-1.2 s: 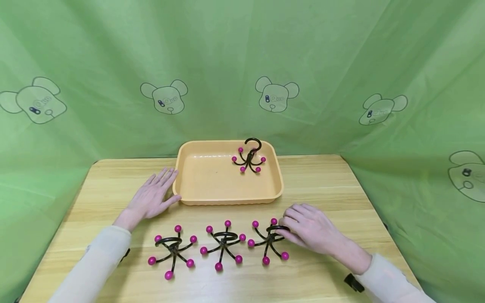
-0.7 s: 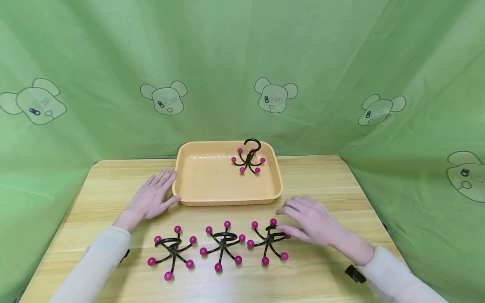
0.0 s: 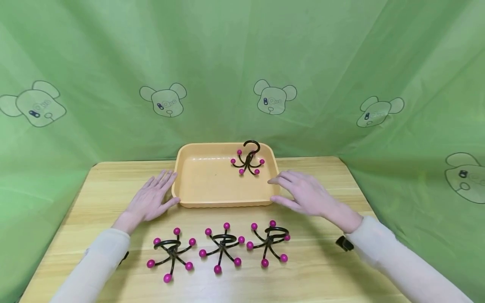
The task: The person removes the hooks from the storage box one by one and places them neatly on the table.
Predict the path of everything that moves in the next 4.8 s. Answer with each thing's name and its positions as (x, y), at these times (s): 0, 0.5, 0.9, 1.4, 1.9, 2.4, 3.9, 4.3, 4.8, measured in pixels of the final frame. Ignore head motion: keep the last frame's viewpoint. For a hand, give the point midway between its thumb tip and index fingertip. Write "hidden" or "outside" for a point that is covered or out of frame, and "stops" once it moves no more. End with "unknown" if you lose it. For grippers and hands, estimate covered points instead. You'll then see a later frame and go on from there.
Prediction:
black multi-prong hook with pink ball tips: (248, 162) (248, 162) (248, 162) (248, 162) (248, 162) (248, 162) (255, 162) (261, 164) (273, 174)
right hand: (280, 190) (272, 172) (266, 160) (267, 149) (265, 143) (264, 143) (272, 145) (278, 147) (293, 155)

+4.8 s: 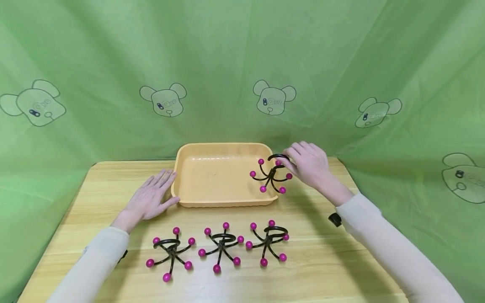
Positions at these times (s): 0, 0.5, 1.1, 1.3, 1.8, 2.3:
black multi-prong hook with pink ball tips: (272, 173) (287, 182) (300, 200) (302, 207) (306, 221) (311, 229)
right hand: (292, 155) (310, 165) (322, 184) (324, 191) (328, 207) (332, 217)

